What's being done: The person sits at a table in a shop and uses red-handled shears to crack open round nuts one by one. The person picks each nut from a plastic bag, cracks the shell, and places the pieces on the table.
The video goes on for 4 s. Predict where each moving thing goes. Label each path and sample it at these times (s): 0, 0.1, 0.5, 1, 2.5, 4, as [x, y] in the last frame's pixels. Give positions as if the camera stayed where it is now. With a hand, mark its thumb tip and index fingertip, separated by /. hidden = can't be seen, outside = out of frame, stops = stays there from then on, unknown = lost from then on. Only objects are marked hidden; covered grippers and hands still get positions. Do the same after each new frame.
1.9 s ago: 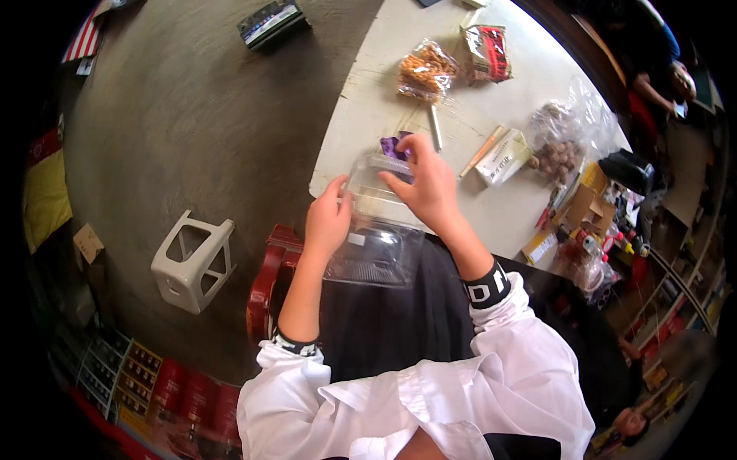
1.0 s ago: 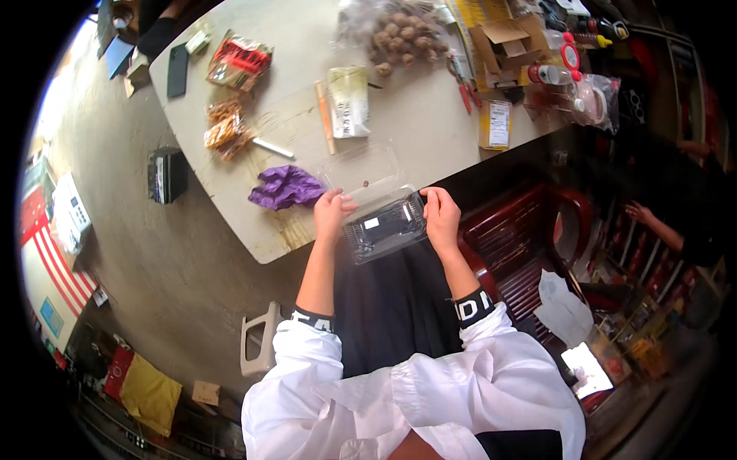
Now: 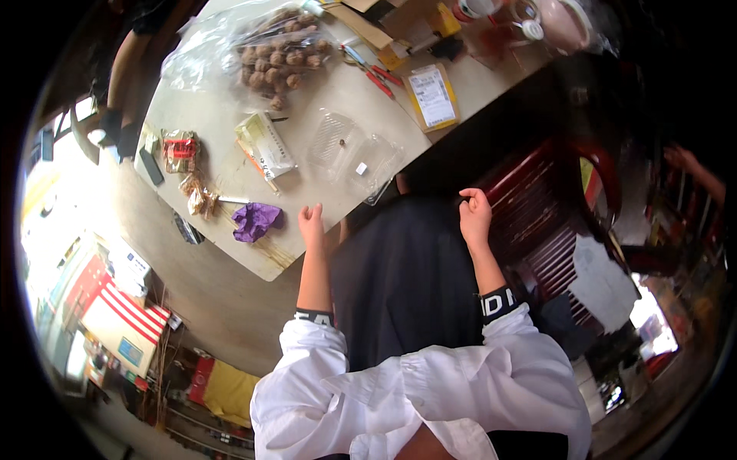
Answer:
white tissue pack: [265, 146] [265, 146] [265, 146] [265, 146] [255, 139] [237, 168]
thin orange stick packet: [261, 170] [261, 170] [261, 170] [261, 170] [254, 165] [221, 181]
left hand: [317, 203]/[306, 206] [320, 229]/[312, 225] [288, 296]/[283, 300] [288, 298]/[282, 301] [395, 293]/[386, 285] [327, 264]/[327, 259]
right hand: [463, 202]/[462, 195] [461, 213]/[461, 207] [416, 274]/[424, 276] [387, 295]/[387, 298] [263, 168]/[262, 152] [443, 280]/[443, 268]

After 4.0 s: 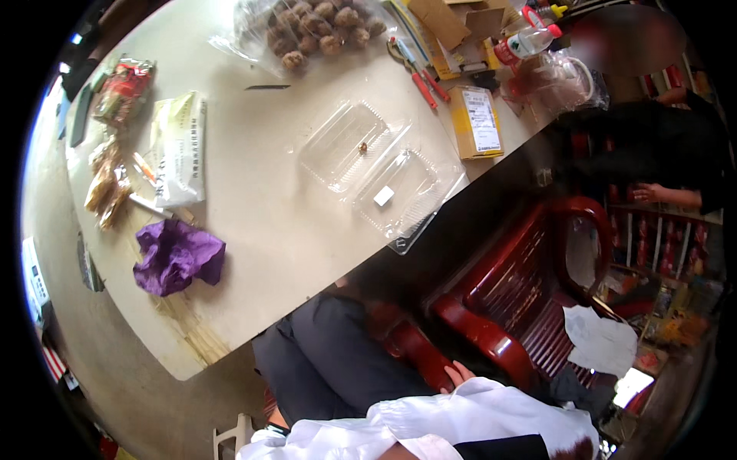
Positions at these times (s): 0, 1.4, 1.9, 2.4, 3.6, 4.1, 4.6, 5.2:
white tissue pack: [179, 149] [179, 149] [179, 149] [179, 149] [179, 149] [179, 149] [179, 149] [163, 184]
clear plastic bag of walnuts: [309, 29] [309, 29] [309, 29] [304, 6] [190, 162] [212, 150] stops
purple cloth: [179, 256] [179, 256] [179, 256] [179, 256] [179, 256] [188, 255] [100, 292] [140, 304]
right hand: [448, 385]/[447, 369] [443, 365]/[446, 340] [279, 107]/[288, 76] [271, 27]/[278, 25] [212, 260]/[210, 252] [208, 273]/[208, 265] unknown

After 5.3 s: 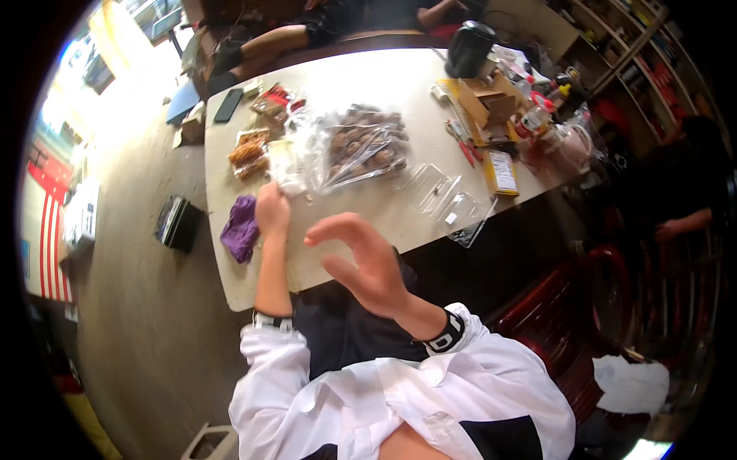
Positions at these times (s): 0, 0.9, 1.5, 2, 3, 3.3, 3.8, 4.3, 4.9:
clear plastic clamshell container: [447, 200] [447, 200] [444, 199] [449, 189] [445, 185] stops
white tissue pack: [287, 167] [441, 94] [430, 101] stops
clear plastic bag of walnuts: [357, 146] [355, 145] [345, 159] [325, 198] [326, 186] [328, 201] [336, 197] stops
red-handled nutcracker shears: [463, 143] [463, 143] [463, 143] [463, 143] [461, 134] [472, 107] [440, 202] [407, 245] [348, 311]
brown walnut: hidden hidden hidden hidden hidden hidden hidden [337, 219] [330, 333]
left hand: [283, 196]/[279, 192] [322, 154]/[294, 143] [306, 220]/[311, 214] [287, 294]/[285, 286] [309, 251]/[286, 225] [366, 288]/[371, 271] [332, 211]/[328, 203] [349, 225]/[338, 210] [339, 336]/[323, 321]
right hand: [334, 274]/[324, 223] [451, 107]/[463, 111] [420, 222]/[425, 207] [444, 188]/[448, 180] [465, 124]/[475, 134] [495, 117]/[486, 128] [475, 204]/[467, 229] [403, 253]/[395, 254] [354, 320]/[343, 313]

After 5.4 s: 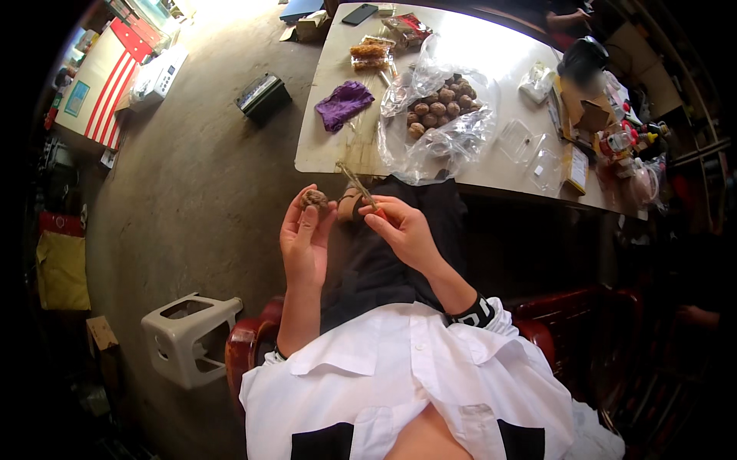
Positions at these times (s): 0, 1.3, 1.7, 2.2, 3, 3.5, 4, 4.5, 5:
red-handled nutcracker shears: [364, 193] [451, 149] [438, 161] [433, 166] [423, 151] [416, 151] [413, 149] [419, 146] [421, 149]
brown walnut: [314, 201] hidden [409, 137] [401, 139] [411, 138] [408, 132] [409, 130] [413, 128] [416, 127]
left hand: [312, 208]/[313, 189] [219, 410]/[225, 435] [410, 132]/[413, 138] [405, 140]/[406, 135] [413, 135]/[414, 134] [405, 130]/[411, 129] [401, 125]/[409, 125] [401, 122]/[411, 126] [403, 119]/[416, 122]
right hand: [372, 216]/[366, 209] [449, 145]/[436, 149] [442, 158]/[432, 158] [442, 161]/[433, 163] [426, 177]/[416, 181] [435, 168]/[417, 173] [429, 169]/[414, 163] [422, 166]/[407, 173] [415, 164]/[414, 168]

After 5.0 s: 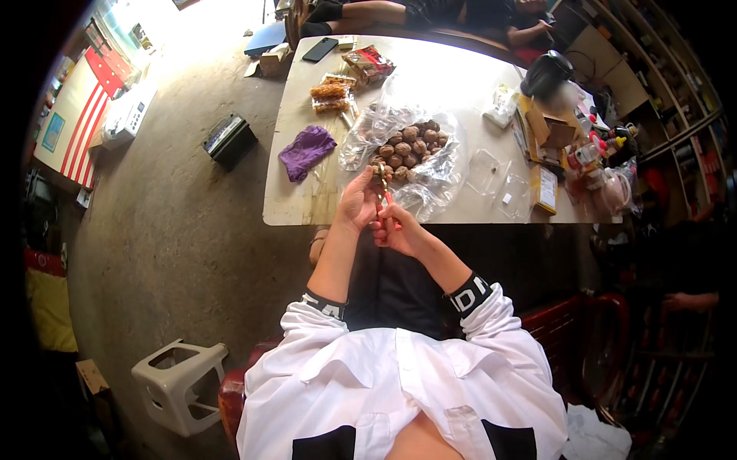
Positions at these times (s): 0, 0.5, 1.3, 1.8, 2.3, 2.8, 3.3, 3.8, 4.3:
brown walnut: [380, 172] [383, 173] [386, 177] [386, 174] [383, 175] [376, 177] [366, 179] [353, 178] [369, 183]
left hand: [366, 166]/[380, 167] [371, 165]/[386, 166] [380, 170]/[390, 168] [375, 167]/[385, 164] [373, 170]/[388, 168] [378, 182]/[378, 166] [363, 181]/[363, 171] [349, 183]/[347, 170] [366, 190]/[361, 175]
right hand: [381, 213]/[380, 216] [391, 211]/[372, 215] [393, 221]/[373, 223] [390, 211]/[379, 216] [394, 210]/[371, 216] [386, 207]/[373, 208] [381, 200]/[381, 207] [376, 205]/[381, 205] [384, 193]/[387, 184]

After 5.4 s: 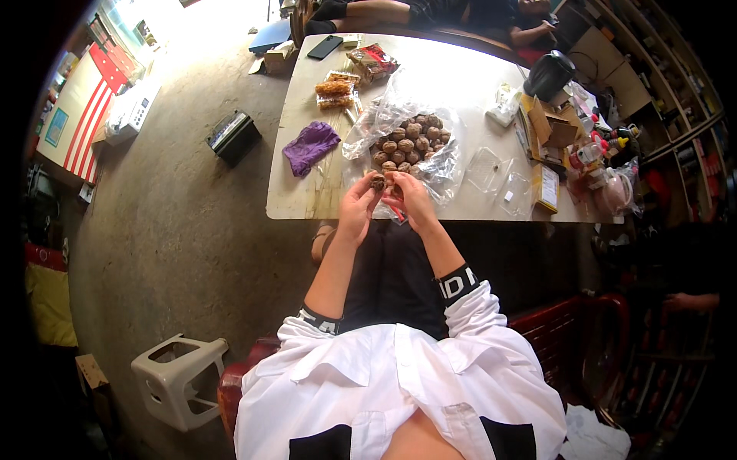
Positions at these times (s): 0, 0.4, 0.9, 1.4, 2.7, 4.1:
brown walnut: [378, 182] [384, 182] [386, 183] [380, 193] [337, 186] [367, 184]
left hand: [374, 187]/[376, 174] [383, 190]/[382, 177] [380, 187]/[386, 181] [370, 183]/[385, 187] [327, 176]/[337, 178] [356, 180]/[367, 174]
right hand: [396, 174]/[387, 174] [390, 172]/[388, 179] [394, 173]/[394, 184] [389, 181]/[388, 187] [387, 162]/[371, 164] [372, 190]/[377, 175]

